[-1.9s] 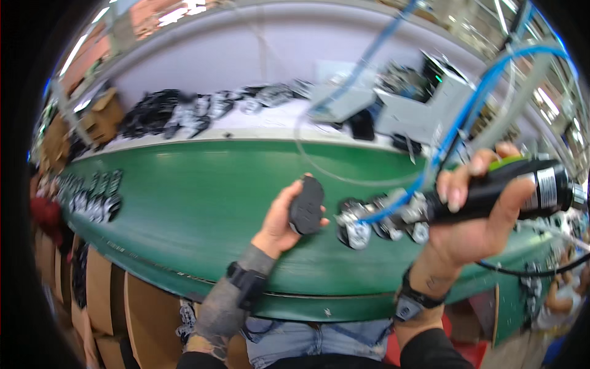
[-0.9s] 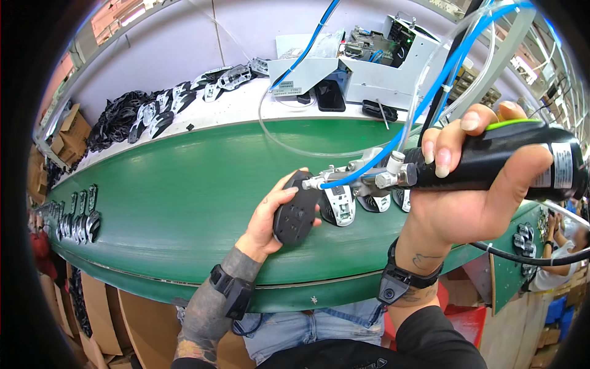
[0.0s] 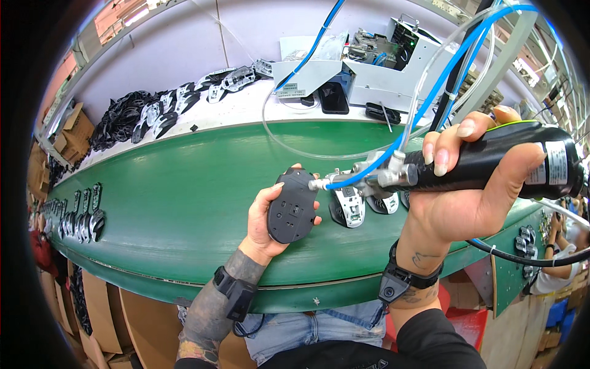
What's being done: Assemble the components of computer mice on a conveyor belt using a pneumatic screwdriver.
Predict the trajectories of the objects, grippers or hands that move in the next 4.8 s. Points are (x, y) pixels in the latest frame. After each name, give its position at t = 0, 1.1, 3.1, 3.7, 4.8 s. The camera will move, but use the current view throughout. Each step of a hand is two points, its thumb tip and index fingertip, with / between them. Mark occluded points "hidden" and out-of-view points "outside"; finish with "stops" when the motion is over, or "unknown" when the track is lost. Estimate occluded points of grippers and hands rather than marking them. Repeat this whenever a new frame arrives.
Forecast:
black pneumatic screwdriver: (468, 163) (436, 177) hidden (461, 126) (439, 156)
black and silver computer mouse: (292, 206) (257, 187) (270, 177) (274, 178) (286, 188)
left hand: (277, 186)/(300, 169) (239, 172)/(250, 159) (272, 169)/(265, 165) (278, 173)/(270, 169) (298, 200)/(289, 174)
right hand: (539, 165)/(497, 105) (533, 176)/(467, 96) (507, 144)/(440, 81) (513, 173)/(455, 118) (394, 183)/(423, 147)

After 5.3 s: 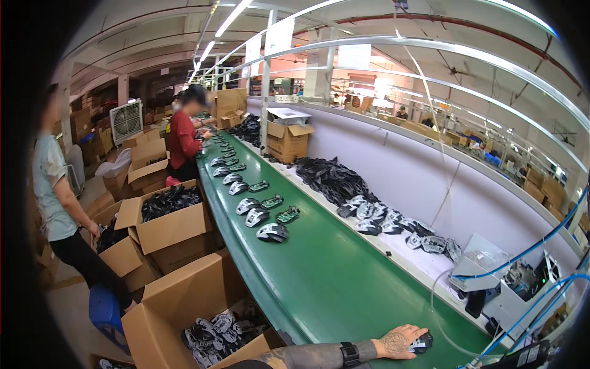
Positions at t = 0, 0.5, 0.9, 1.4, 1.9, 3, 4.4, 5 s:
black pneumatic screwdriver: (521, 358) (509, 361) (498, 359) (485, 350) (491, 343) (483, 344) (496, 368) outside
black and silver computer mouse: (419, 342) (420, 348) (423, 334) hidden hidden (440, 347) (432, 352) (433, 354)
left hand: (413, 354)/(426, 328) (412, 356)/(428, 335) (408, 350)/(420, 327) (403, 353)/(418, 334) (407, 352)/(423, 334) (416, 347)/(422, 331) (411, 359)/(425, 351) (411, 362)/(427, 351)

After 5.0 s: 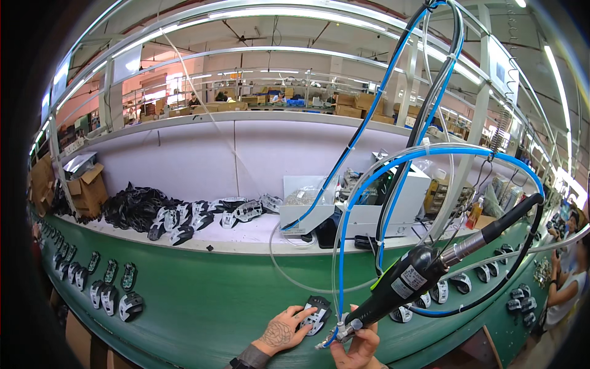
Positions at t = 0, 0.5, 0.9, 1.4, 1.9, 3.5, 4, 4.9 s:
black pneumatic screwdriver: (398, 288) (401, 287) (397, 286) (396, 285) (391, 283) (414, 270) (427, 284) (434, 292)
black and silver computer mouse: (314, 315) (322, 313) (318, 314) (316, 313) (316, 312) (339, 313) stops
silver and black mouse top shell: (131, 306) (131, 306) (131, 306) (131, 306) (131, 306) (131, 292) (141, 273) (145, 282)
silver and black mouse top shell: (110, 300) (110, 300) (110, 300) (110, 300) (110, 300) (110, 300) (110, 300) (111, 271)
left hand: (311, 326)/(315, 309) (312, 323)/(316, 307) (308, 322)/(313, 307) (302, 321)/(314, 306) (305, 323)/(319, 306) (160, 297)/(144, 283) (154, 277)/(140, 267) (125, 276)/(112, 264)
right hand: (331, 340)/(355, 328) (335, 341)/(358, 328) (334, 339)/(356, 325) (331, 339)/(355, 328) (327, 339)/(352, 328) (350, 332)/(370, 316) (362, 339)/(384, 316) (397, 329)/(380, 307)

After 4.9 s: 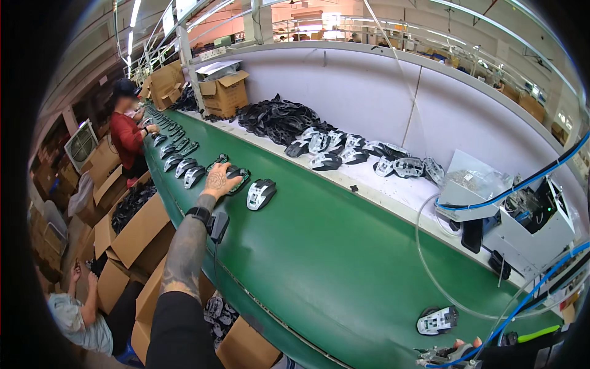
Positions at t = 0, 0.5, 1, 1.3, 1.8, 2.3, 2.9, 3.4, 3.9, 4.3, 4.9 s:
black pneumatic screwdriver: (512, 357) (524, 348) (537, 331) (537, 350) (537, 350) (537, 350) (537, 350) (537, 350) (520, 362) (518, 331) (537, 330)
silver and black mouse top shell: (261, 194) (261, 194) (261, 194) (261, 194) (261, 194) (261, 194) (261, 194) (276, 197) (313, 219) (318, 225) (401, 292)
silver and black mouse top shell: (226, 173) (245, 172) (252, 183) (255, 188) stops
left hand: (241, 180)/(230, 165) (256, 177)/(247, 164) (256, 129)/(243, 119) (289, 59)/(288, 69) (216, 273)/(223, 260) (233, 363)/outside (164, 271)/(157, 262) (280, 209)/(272, 188) (319, 230)/(318, 209) (329, 239)/(330, 216) (403, 282)/(417, 266)
right hand: outside/(473, 342) outside/(483, 345) outside (239, 352)/(246, 337) (262, 368)/outside outside outside outside unknown

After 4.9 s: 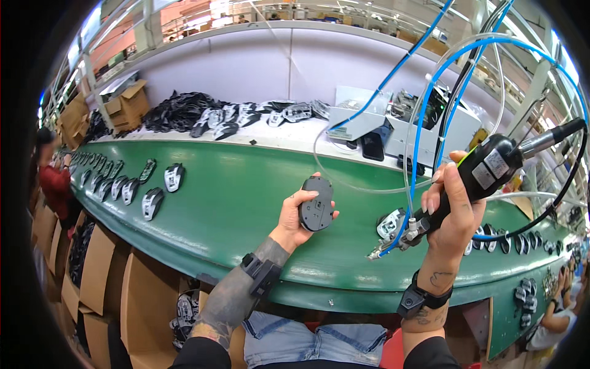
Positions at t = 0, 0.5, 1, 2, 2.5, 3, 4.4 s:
black pneumatic screwdriver: (466, 184) (478, 191) (469, 189) (469, 189) (470, 197) (447, 192) (448, 194)
silver and black mouse top shell: (315, 204) (323, 226) (326, 231) (320, 224) (306, 211) (310, 213) (311, 214)
mouse base with green circuit board: (315, 204) (324, 223) (327, 228) (321, 221) (307, 209) (311, 210) (312, 211)
left hand: (310, 190)/(320, 178) (320, 206)/(332, 195) (323, 209)/(338, 199) (315, 202)/(329, 191) (305, 192)/(310, 185) stops
right hand: (452, 168)/(455, 152) (482, 154)/(481, 137) (470, 155)/(465, 135) (468, 150)/(468, 138) (478, 156)/(475, 136) (435, 150)/(437, 132) (437, 150)/(437, 132)

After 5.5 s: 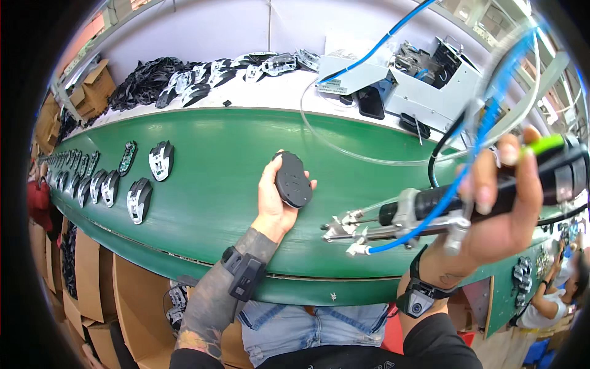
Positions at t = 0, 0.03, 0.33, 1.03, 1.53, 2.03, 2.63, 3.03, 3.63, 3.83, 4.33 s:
black pneumatic screwdriver: (493, 194) (498, 197) (479, 188) (491, 182) (499, 161) (502, 168) (493, 163) (503, 165) (498, 162) (505, 175) (491, 176)
silver and black mouse top shell: (292, 180) (295, 182) (316, 191) (378, 189) stops
silver and black mouse top shell: (161, 161) (161, 161) (161, 161) (161, 161) (223, 158) (355, 205) (350, 204) (349, 200) (350, 199) (314, 182) (315, 183)
mouse base with green circuit board: (292, 180) (295, 181) (309, 191) hidden hidden hidden hidden hidden hidden hidden hidden
mouse base with green circuit board: hidden hidden hidden hidden hidden (326, 205) (326, 209) (321, 203) (319, 203) (298, 184) (297, 186)
left hand: (281, 161)/(290, 153) (282, 160)/(292, 154) (295, 168)/(308, 157) (282, 151)/(272, 141) (224, 142)/(222, 134) (317, 180)/(334, 170) (320, 182)/(339, 174) (310, 177)/(327, 166) (307, 175)/(325, 162) (283, 162)/(294, 153) (288, 176)/(296, 149)
right hand: (527, 162)/(518, 116) (544, 175)/(536, 127) (511, 163)/(504, 116) (498, 155)/(491, 115) (506, 131)/(504, 108) (519, 137)/(517, 114) (515, 133)/(511, 109) (521, 134)/(517, 115) (517, 131)/(514, 109) (536, 148)/(529, 122) (518, 142)/(505, 109)

